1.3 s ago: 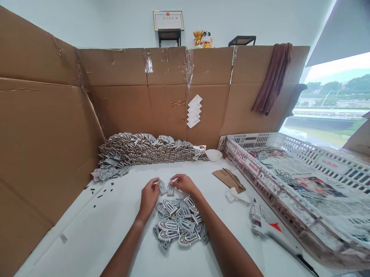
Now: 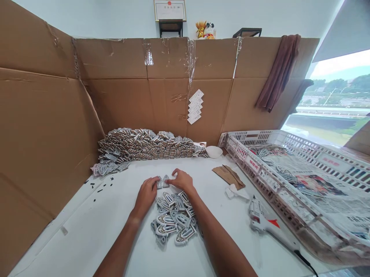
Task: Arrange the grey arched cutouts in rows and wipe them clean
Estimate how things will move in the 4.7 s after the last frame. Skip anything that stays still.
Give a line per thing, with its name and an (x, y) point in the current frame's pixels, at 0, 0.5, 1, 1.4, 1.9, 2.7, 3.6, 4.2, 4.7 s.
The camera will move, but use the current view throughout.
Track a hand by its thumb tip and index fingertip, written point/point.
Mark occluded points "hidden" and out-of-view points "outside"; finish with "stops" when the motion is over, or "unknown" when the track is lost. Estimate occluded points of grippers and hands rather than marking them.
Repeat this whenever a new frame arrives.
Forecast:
grey arched cutout: hidden hidden hidden hidden hidden (174, 183) (182, 177) (181, 182) (175, 179)
right hand: (165, 182)/(173, 176) (168, 176)/(172, 175) (172, 184)/(174, 176) (172, 183)/(175, 178) (173, 185)/(174, 179) (171, 185)/(171, 183) (178, 177)/(183, 179) (179, 186)/(179, 180) (174, 187)/(174, 179)

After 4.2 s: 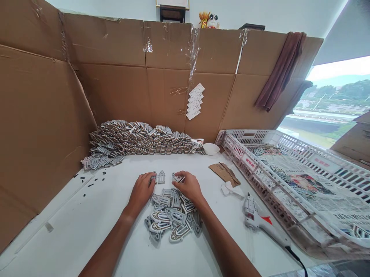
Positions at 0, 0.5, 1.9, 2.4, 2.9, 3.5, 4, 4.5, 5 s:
grey arched cutout: hidden hidden (170, 191) (177, 174) stops
left hand: (154, 179)/(157, 176) (154, 178)/(157, 175) (154, 178)/(157, 175) (155, 178)/(157, 175) (157, 178)/(159, 174) (175, 193)/(176, 189) stops
right hand: (175, 182)/(175, 176) (170, 183)/(169, 175) (169, 196)/(168, 190) (181, 176)/(181, 174) (183, 177)/(182, 179) (180, 181)/(178, 178) (180, 182)/(178, 180) (178, 184)/(177, 180) (179, 185)/(181, 180)

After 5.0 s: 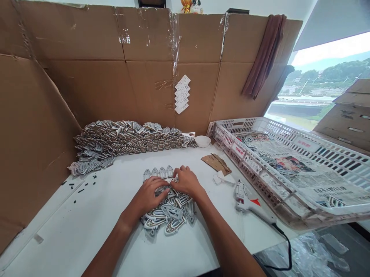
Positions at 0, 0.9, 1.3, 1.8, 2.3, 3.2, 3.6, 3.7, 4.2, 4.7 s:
grey arched cutout: (173, 180) (180, 168) (180, 169) (177, 171) stops
grey arched cutout: hidden hidden hidden hidden hidden (171, 188) (175, 181) (176, 176) (189, 162) (187, 166)
left hand: (168, 190)/(170, 186) (166, 189)/(166, 191) (166, 189)/(166, 191) (166, 190)/(167, 191) (166, 190)/(167, 191) (168, 190)/(161, 197) stops
right hand: (172, 181)/(174, 176) (181, 170)/(179, 167) (179, 173)/(176, 171) (179, 175)/(174, 173) (176, 174)/(174, 173) (168, 188)/(179, 188) (171, 184)/(172, 182) (173, 178)/(172, 175) (188, 161)/(189, 157) (188, 168)/(184, 165)

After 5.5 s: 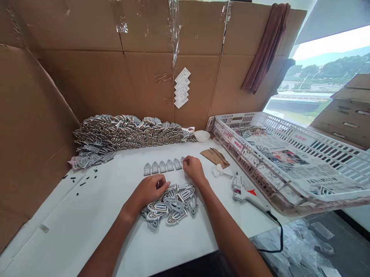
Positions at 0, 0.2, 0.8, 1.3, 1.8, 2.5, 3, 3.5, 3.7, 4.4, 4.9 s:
grey arched cutout: hidden (161, 185) (170, 188) (145, 160) (133, 166) (139, 171) stops
grey arched cutout: hidden hidden hidden (159, 192) (159, 192) (159, 192) (156, 187) (193, 157) (191, 160) stops
left hand: (169, 182)/(162, 188) (169, 182)/(162, 188) (174, 191)/(165, 189) (148, 163)/(142, 158) (134, 164)/(131, 163) (139, 168)/(137, 171) (137, 168)/(137, 171) stops
right hand: (186, 163)/(182, 162) (186, 163)/(182, 163) (181, 163)/(177, 163) (182, 162)/(178, 164) (182, 161)/(178, 163) (175, 165)/(171, 167) (150, 191)/(153, 184) (194, 155)/(194, 153) (192, 158)/(192, 156) (191, 155)/(189, 155) (180, 191)/(180, 185)

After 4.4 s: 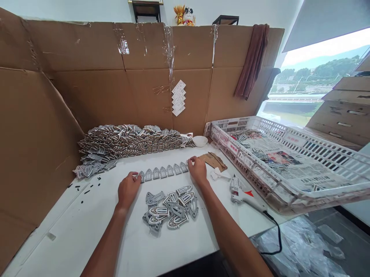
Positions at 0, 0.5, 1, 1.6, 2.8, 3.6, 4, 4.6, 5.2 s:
grey arched cutout: (184, 190) (182, 189) (195, 171) (192, 177) stops
grey arched cutout: hidden hidden (187, 200) (187, 200) (186, 186) (187, 180) stops
grey arched cutout: hidden hidden hidden hidden hidden hidden (182, 201) (182, 202) (178, 192)
right hand: (190, 160)/(189, 160) (180, 196)/(180, 190) (195, 174)/(191, 171) (197, 187)/(190, 182) (186, 185)/(188, 180) (189, 186)/(190, 184) (185, 192)/(184, 187) (182, 201)/(181, 198) (180, 189)/(183, 189)

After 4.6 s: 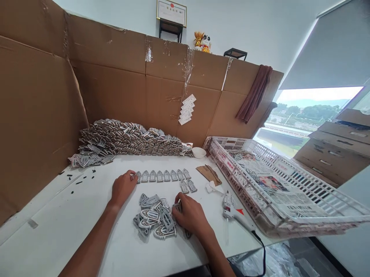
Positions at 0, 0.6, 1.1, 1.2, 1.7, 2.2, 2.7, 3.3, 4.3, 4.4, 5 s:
grey arched cutout: (177, 208) (175, 197) (173, 193) (172, 192) (175, 189) (177, 187) stops
grey arched cutout: (187, 231) (187, 231) (187, 231) (187, 231) (187, 231) (187, 231) (187, 227) (184, 230) (168, 188) stops
right hand: (177, 206)/(176, 203) (179, 193)/(180, 195) (178, 199)/(174, 193) (178, 199)/(174, 192) (179, 197)/(175, 196) (195, 208)/(182, 198) (197, 222)/(191, 222) (195, 231)/(191, 228) (168, 194)/(166, 187) (169, 194)/(167, 187) (145, 205)/(142, 193)

